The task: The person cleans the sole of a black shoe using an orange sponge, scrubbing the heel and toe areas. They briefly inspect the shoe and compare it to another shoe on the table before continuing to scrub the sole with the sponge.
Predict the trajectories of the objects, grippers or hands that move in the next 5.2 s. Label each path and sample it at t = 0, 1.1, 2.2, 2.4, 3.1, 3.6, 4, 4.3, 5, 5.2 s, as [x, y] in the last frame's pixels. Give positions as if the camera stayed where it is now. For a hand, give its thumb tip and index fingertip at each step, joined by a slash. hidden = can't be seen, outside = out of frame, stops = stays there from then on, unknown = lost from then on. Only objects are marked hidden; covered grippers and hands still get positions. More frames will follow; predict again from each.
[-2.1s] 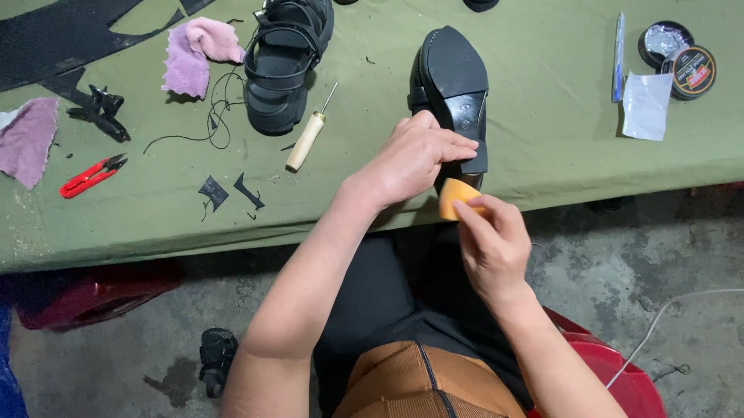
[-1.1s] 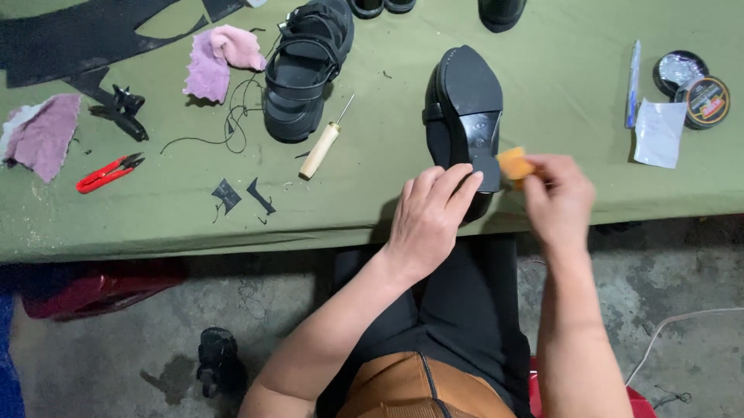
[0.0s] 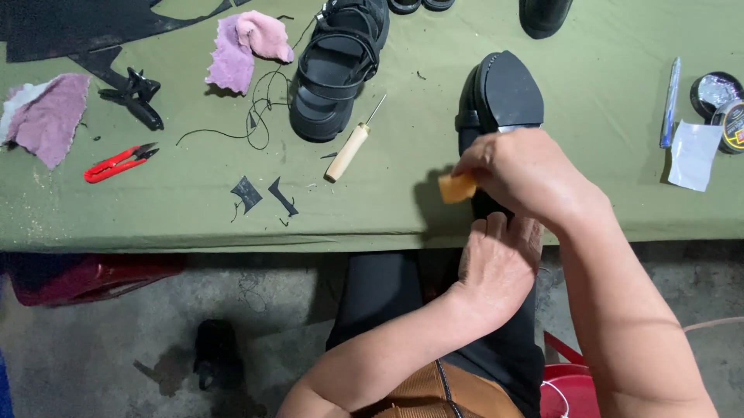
orange sponge: [457, 187] [488, 71] [495, 115] [549, 75] [584, 87] [547, 69] [556, 122] [531, 185] [558, 224] [557, 236]
black heeled shoe: [498, 125] [501, 143] [505, 148] [509, 145] [520, 147] [511, 146] stops
left hand: [523, 241]/[526, 237] [508, 232]/[534, 200] [519, 228]/[542, 202] [510, 227]/[541, 203] [484, 123]/[524, 107] [489, 114]/[515, 92] [516, 105]/[513, 117] [525, 108]/[510, 124] [481, 106]/[521, 95] [486, 117]/[522, 79]
right hand: [473, 175]/[468, 177] [513, 68]/[492, 67] [519, 120]/[507, 110] [569, 79]/[561, 63] [602, 90]/[599, 74] [549, 79]/[549, 58] [558, 135]/[561, 111] [539, 197]/[537, 181] [572, 233]/[563, 207] [567, 247]/[566, 222]

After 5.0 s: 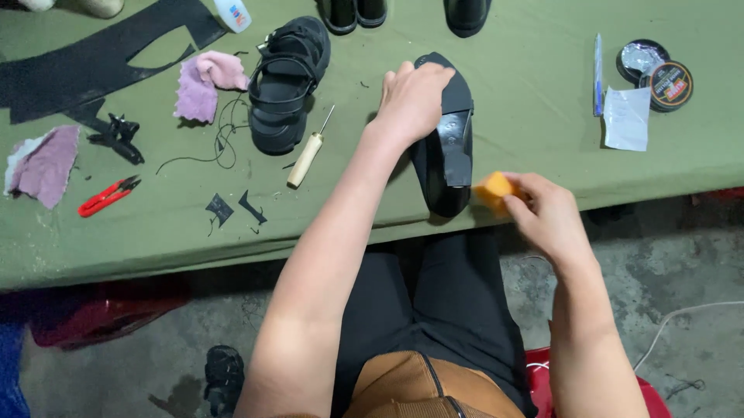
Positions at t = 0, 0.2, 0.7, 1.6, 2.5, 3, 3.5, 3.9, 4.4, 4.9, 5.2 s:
orange sponge: [498, 193] [496, 203] [434, 216] [383, 142] [418, 177] [405, 93] [437, 116] [427, 141] [431, 130] [398, 178] [441, 207]
black heeled shoe: [448, 135] [447, 132] [437, 130] [437, 130] [437, 127] [439, 127] [441, 130] [442, 125] [443, 126] [433, 121] [433, 121]
left hand: [411, 97]/[449, 83] [415, 105]/[439, 67] [394, 215]/[396, 185] [388, 152]/[371, 132] [407, 176]/[410, 174] [395, 111]/[397, 86] [419, 127]/[434, 104] [404, 144]/[417, 139] [413, 138]/[417, 134] [391, 191]/[391, 149] [435, 223]/[435, 178]
right hand: [510, 199]/[501, 177] [506, 212]/[504, 190] [451, 225]/[436, 221] [460, 215]/[486, 187] [445, 209]/[470, 178] [444, 208]/[469, 178] [444, 210]/[469, 179] [446, 210]/[470, 179] [446, 210]/[470, 181] [462, 208]/[479, 177] [437, 224]/[453, 186]

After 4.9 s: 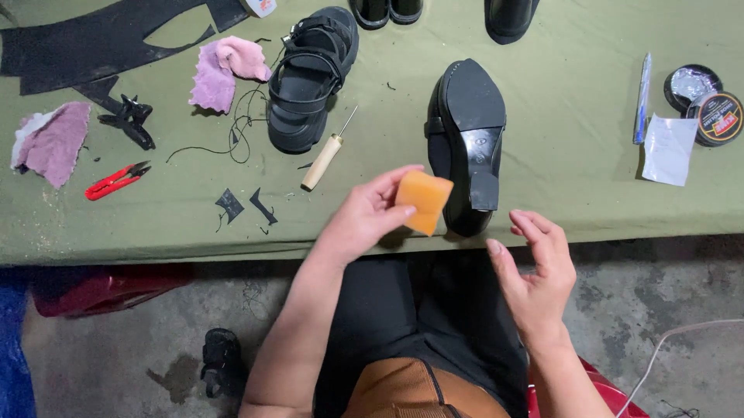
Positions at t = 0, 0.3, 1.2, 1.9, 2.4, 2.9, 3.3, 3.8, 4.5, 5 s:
orange sponge: [422, 201] [468, 239] [649, 81] [605, 46] stops
black heeled shoe: [467, 146] [467, 146] [471, 150] [444, 152] [424, 157] [427, 160] [432, 159] [436, 155] stops
pointed black rubber sole piece: [474, 96] [474, 96] [474, 96] [469, 110] [468, 115] [473, 114] [492, 129] [563, 104] [483, 117] [479, 120]
left hand: [413, 214]/[417, 169] [458, 255]/[462, 206] [495, 232]/[454, 181] [413, 221]/[404, 174] [393, 219]/[394, 173] stops
right hand: [488, 241]/[511, 212] [461, 260]/[483, 220] [631, 92]/[649, 87] [488, 130]/[486, 113] [452, 146]/[463, 124] [449, 140]/[467, 129] [516, 124]/[502, 124] [621, 95]/[601, 106] [464, 140]/[467, 140] [475, 151]/[476, 141]

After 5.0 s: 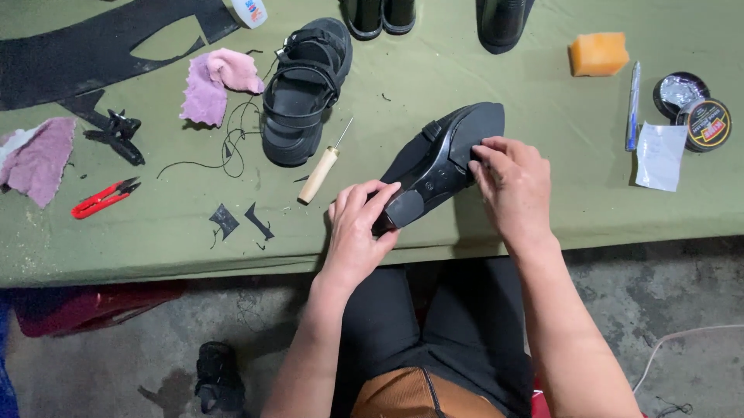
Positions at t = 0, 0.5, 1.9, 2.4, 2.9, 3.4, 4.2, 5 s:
small black rubber heel piece: [405, 208] [405, 208] [405, 208] [405, 208] [397, 202] [396, 201] [413, 191] [395, 200]
right hand: [475, 162]/[476, 152] [463, 162]/[471, 147] [462, 164]/[458, 154] [445, 195]/[441, 180] [398, 227]/[396, 215] [399, 216]/[397, 212] [427, 188]/[425, 186] [391, 221]/[392, 216]

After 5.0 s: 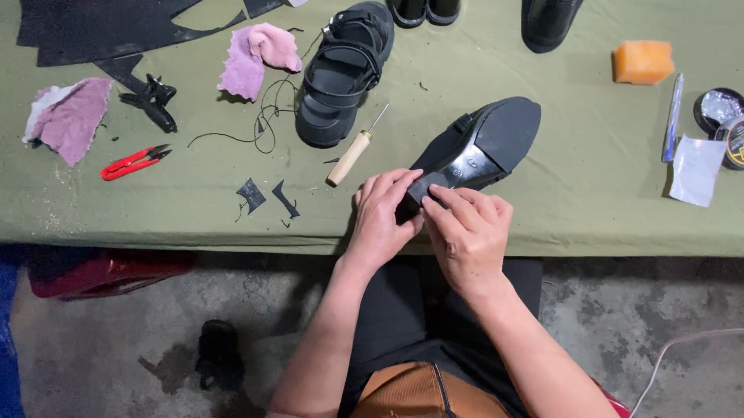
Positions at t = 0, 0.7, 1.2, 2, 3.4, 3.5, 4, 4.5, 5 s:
black heeled shoe: [467, 157] [475, 154] [464, 151] [460, 158] [476, 162] [475, 161] [488, 157] [475, 161] [477, 165]
small black rubber heel piece: [429, 187] [435, 185] [436, 183] [432, 186] [441, 187] [440, 188] [445, 187] [444, 181] [444, 181]
left hand: [420, 220]/[420, 173] [441, 212]/[432, 175] [436, 199]/[433, 181] [432, 199]/[429, 182] [438, 201]/[436, 185] [437, 200]/[434, 187] [445, 208]/[438, 181] [428, 216]/[411, 177] [423, 206]/[418, 176]
right hand: [425, 207]/[426, 202] [516, 146]/[522, 136] [492, 150]/[499, 134] [488, 147]/[490, 141] [531, 132]/[528, 129] [504, 148]/[501, 146] [564, 146]/[562, 130] [566, 107]/[572, 82] [594, 128]/[591, 107]

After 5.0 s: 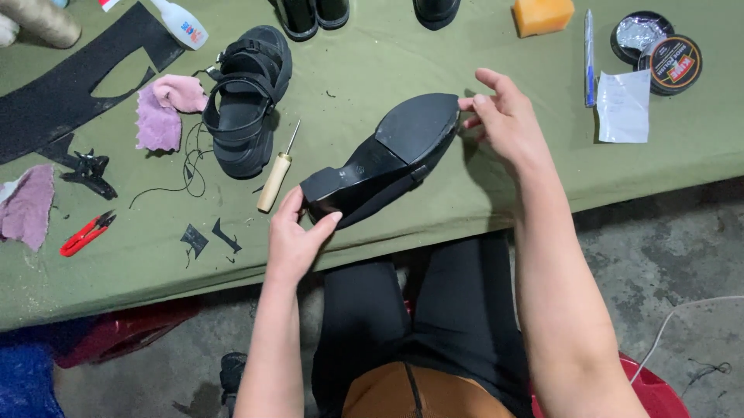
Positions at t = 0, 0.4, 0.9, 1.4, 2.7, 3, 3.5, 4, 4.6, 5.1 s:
black heeled shoe: [379, 161] [399, 163] [395, 165] [385, 168] [392, 167] [391, 167] [392, 167] [391, 167] [387, 165] [383, 168]
pointed black rubber sole piece: [416, 127] [416, 127] [443, 128] [430, 125] [446, 127] [439, 125] [433, 130] [427, 130] [409, 145] [409, 145]
small black rubber heel piece: [321, 185] [321, 185] [321, 185] [321, 185] [321, 185] [321, 185] [321, 185] [321, 185] [331, 200] [359, 184]
left hand: [335, 214]/[326, 186] [343, 207]/[329, 166] [352, 215]/[329, 176] [347, 214]/[324, 176] [349, 213]/[326, 177] [349, 215]/[325, 177] [349, 213]/[326, 176] [351, 214]/[327, 177] [355, 221]/[331, 186] [348, 219]/[332, 189]
right hand: [480, 96]/[479, 74] [500, 133]/[504, 104] [414, 168]/[430, 140] [405, 151]/[419, 133] [437, 141]/[444, 140] [419, 139]/[426, 148] [429, 157]/[421, 146] [416, 158]/[415, 145] [343, 218]/[346, 200] [389, 174]/[386, 176]

